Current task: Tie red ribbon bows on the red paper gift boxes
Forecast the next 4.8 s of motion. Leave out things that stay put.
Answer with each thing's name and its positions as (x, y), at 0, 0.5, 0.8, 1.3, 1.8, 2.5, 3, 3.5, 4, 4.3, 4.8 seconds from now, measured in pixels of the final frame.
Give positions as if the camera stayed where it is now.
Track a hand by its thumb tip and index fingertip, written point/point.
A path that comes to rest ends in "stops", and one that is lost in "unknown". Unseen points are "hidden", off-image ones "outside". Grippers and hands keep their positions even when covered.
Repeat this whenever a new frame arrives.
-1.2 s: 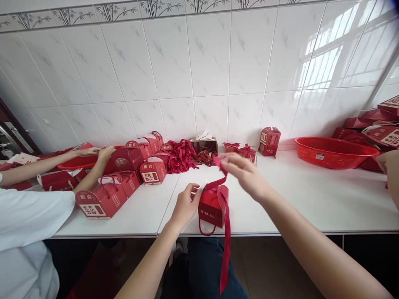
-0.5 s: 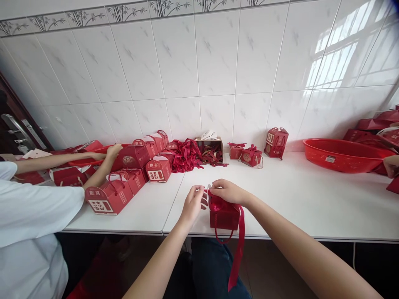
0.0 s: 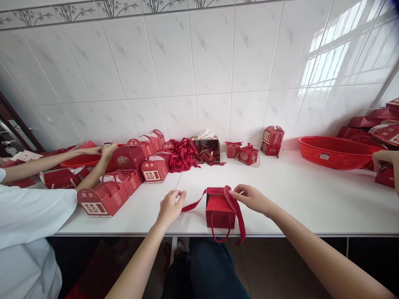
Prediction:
left hand: (185, 194)/(184, 198) (213, 187)/(209, 197) (213, 188)/(202, 198) (214, 190)/(208, 197) (204, 196)/(191, 204) (202, 197)/(201, 193) (193, 194)/(193, 195) (181, 176)/(180, 178) (209, 151)/(208, 159) (210, 141)/(212, 144) (226, 152)/(219, 142)
right hand: (230, 191)/(235, 198) (234, 205)/(237, 195) (240, 193)/(237, 193) (231, 187)/(244, 189) (242, 199)/(245, 207) (245, 199)/(241, 197) (254, 195)/(256, 196) (262, 174)/(258, 175) (253, 142)/(250, 145) (243, 139)/(243, 151) (226, 150)/(222, 154)

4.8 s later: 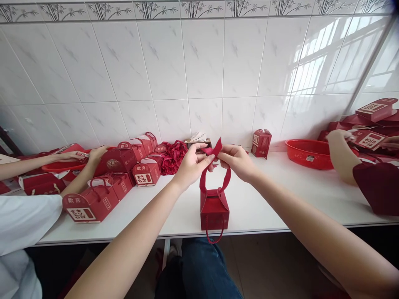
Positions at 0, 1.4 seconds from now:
red satin ribbon: (220, 189) (215, 199)
left hand: (216, 155)/(210, 146) (175, 212)/(179, 208)
right hand: (216, 154)/(212, 157) (255, 199)/(254, 195)

